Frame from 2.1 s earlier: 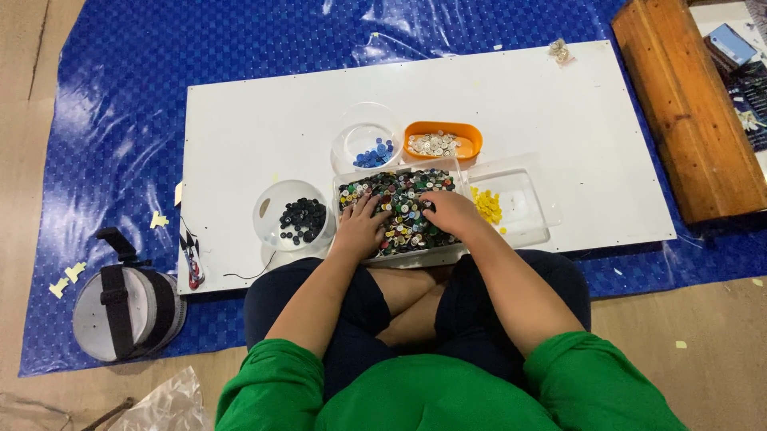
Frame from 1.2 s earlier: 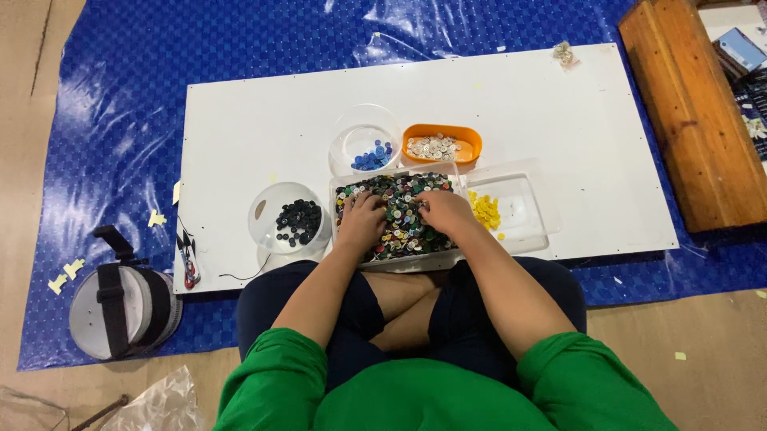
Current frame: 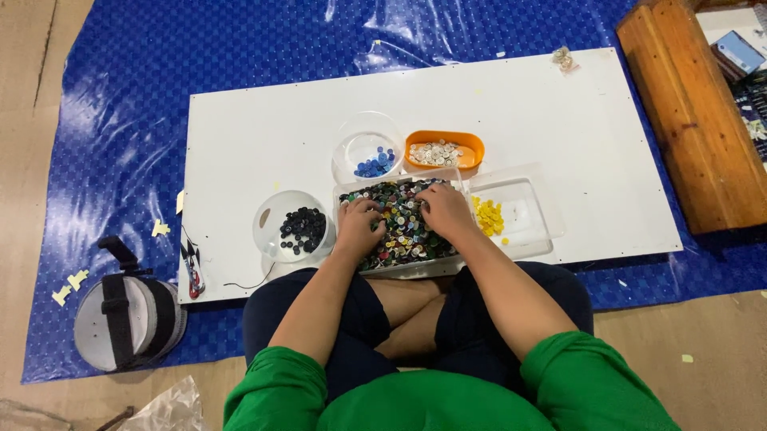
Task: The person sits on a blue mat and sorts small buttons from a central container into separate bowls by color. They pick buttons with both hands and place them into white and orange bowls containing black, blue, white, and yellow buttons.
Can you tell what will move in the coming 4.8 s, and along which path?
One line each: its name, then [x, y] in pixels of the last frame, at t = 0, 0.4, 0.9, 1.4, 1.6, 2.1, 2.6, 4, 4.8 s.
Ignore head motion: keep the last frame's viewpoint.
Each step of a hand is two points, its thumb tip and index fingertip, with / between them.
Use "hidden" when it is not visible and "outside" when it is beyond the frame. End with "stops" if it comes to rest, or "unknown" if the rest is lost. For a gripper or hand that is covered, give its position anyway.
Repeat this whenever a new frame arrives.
black button: [381, 217] [338, 206] [300, 210] [302, 210] hidden hidden hidden hidden hidden
white button: hidden hidden hidden hidden [412, 209] [413, 205] [438, 168] hidden hidden
left hand: [383, 224]/[381, 221] [340, 213]/[337, 207] [304, 217]/[300, 216] [301, 216]/[306, 213] [289, 205]/[290, 201] [365, 226]/[364, 225] [378, 246]/[386, 214] [370, 229]/[371, 216] [369, 234]/[370, 213]
right hand: [422, 203]/[417, 198] [406, 208]/[404, 197] [404, 216]/[401, 200] [408, 210]/[407, 203] [411, 209]/[410, 207] [412, 201]/[415, 207] [440, 171]/[442, 172] [392, 208]/[386, 200] [382, 213]/[386, 217]

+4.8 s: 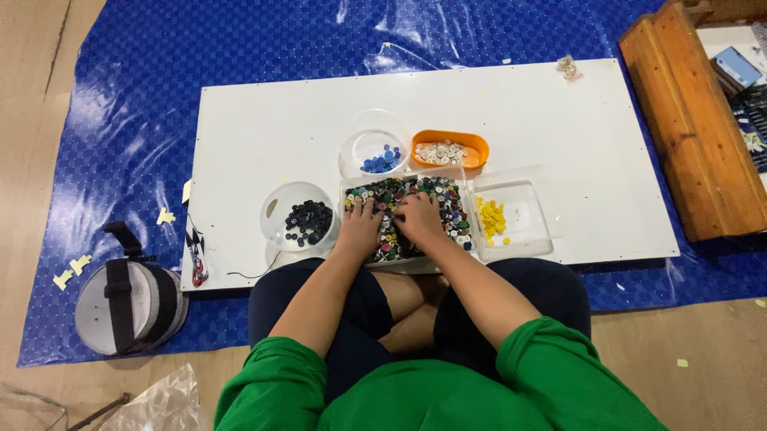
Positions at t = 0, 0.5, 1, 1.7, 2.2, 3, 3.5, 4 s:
yellow button: hidden [392, 203] [392, 207] [467, 175] [498, 214] hidden hidden hidden
left hand: [380, 234]/[382, 214] [379, 234]/[382, 212] [380, 231]/[383, 211] [388, 229]/[390, 219] [385, 235]/[384, 229] [392, 232]/[391, 224] [392, 228]/[387, 228] [387, 220]/[386, 219]
right hand: [394, 214]/[398, 218] [393, 202]/[393, 200] [389, 202]/[391, 204] [468, 178]/[470, 177] [495, 217]/[500, 220] [486, 216]/[498, 224] [488, 214]/[499, 224] [445, 214]/[451, 217]

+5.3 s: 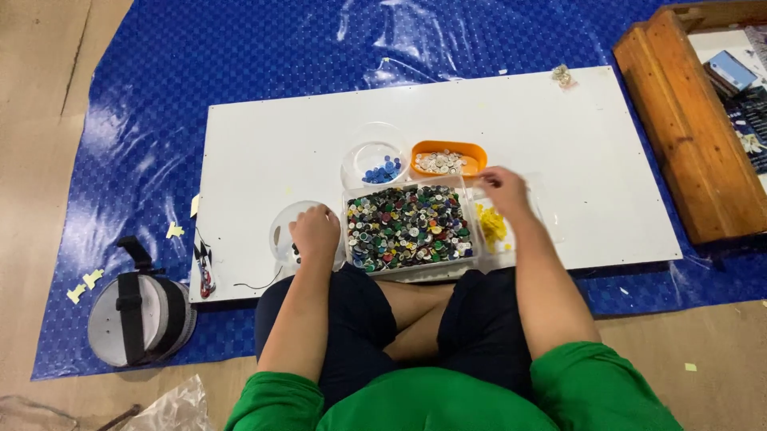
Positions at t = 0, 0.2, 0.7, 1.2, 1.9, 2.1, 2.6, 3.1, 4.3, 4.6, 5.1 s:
left hand: [330, 215]/[328, 216] [356, 217]/[353, 214] [388, 253]/[386, 230] [379, 241]/[381, 237] [387, 233]/[385, 229] [388, 237]/[380, 223] [393, 244]/[366, 210] [392, 244]/[373, 211] [393, 229]/[388, 216] [407, 256]/[396, 219] [392, 243]/[393, 226]
right hand: [478, 187]/[478, 178] [511, 198]/[508, 191] [507, 210]/[506, 199] [510, 209]/[509, 197] [500, 206]/[503, 197] [449, 206]/[457, 194] [415, 215]/[435, 193] [385, 240]/[392, 207] [400, 228]/[389, 216] [411, 227]/[409, 210] [427, 232]/[415, 216]

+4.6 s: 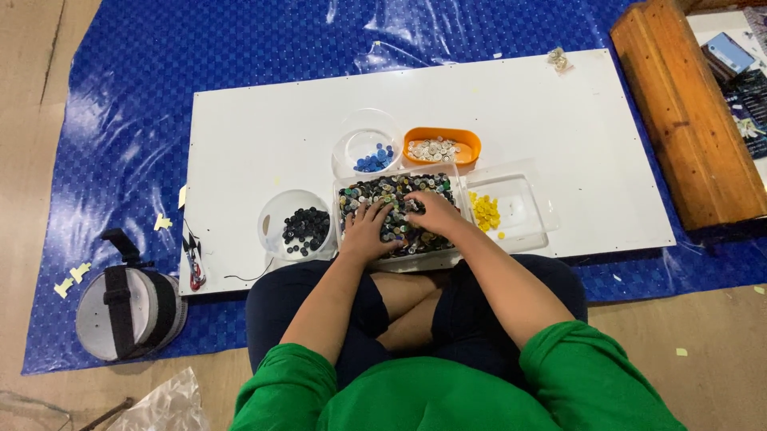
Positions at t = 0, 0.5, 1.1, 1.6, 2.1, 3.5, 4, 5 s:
handful of mixed buttons: [395, 221] hidden hidden hidden hidden hidden [401, 207] [392, 210]
left hand: [403, 243]/[392, 205] [387, 230]/[388, 213] [383, 220]/[379, 214] [397, 237]/[397, 214] [393, 233]/[391, 217] [397, 225]/[386, 218] [400, 223]/[368, 193] [396, 227]/[381, 197]
right hand: [406, 214]/[405, 197] [422, 219]/[410, 203] [409, 218]/[407, 212] [414, 209]/[410, 207] [403, 243]/[411, 238] [439, 192]/[445, 198] [419, 196]/[438, 176] [396, 215]/[394, 194]

